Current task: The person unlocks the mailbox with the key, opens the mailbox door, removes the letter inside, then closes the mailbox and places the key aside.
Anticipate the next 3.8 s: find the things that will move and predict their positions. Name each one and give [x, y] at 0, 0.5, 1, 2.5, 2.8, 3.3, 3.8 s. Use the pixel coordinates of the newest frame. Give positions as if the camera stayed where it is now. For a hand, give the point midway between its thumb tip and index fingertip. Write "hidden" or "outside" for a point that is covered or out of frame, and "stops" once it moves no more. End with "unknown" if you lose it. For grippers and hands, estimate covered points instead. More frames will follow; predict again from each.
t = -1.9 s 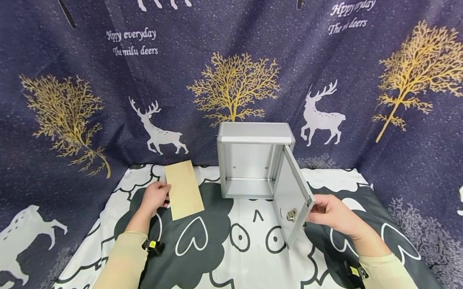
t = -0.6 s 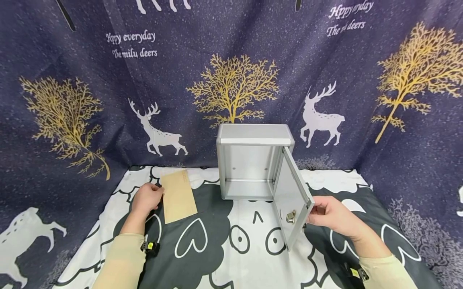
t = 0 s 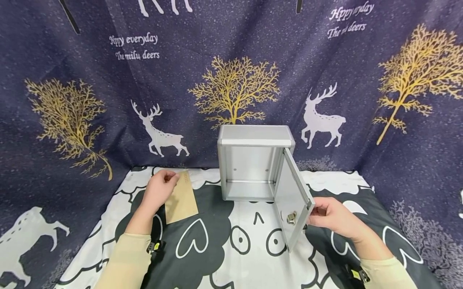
bunch of black-headed keys: [305, 227] [305, 227] [305, 227] [305, 227] [305, 227] [304, 226] [292, 224]
left hand: [175, 175] [198, 174] [215, 180] [222, 183] [221, 181] stops

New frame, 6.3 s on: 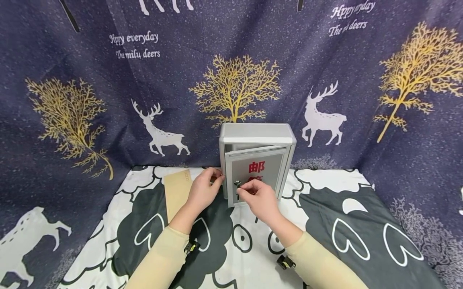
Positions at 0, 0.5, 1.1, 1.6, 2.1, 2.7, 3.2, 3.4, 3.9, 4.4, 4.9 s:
bunch of black-headed keys: [239, 189] [237, 185] [236, 182] [235, 181] [236, 180] [235, 179] [235, 178] hidden hidden hidden [236, 178]

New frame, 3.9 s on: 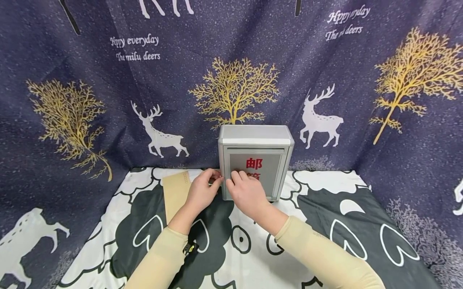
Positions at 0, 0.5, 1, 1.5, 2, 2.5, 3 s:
bunch of black-headed keys: hidden hidden [235, 178] [235, 200] [237, 210] [241, 214] [245, 214]
right hand: [233, 185] [233, 186] [232, 191] [235, 204] [237, 207] [241, 211] [246, 214]

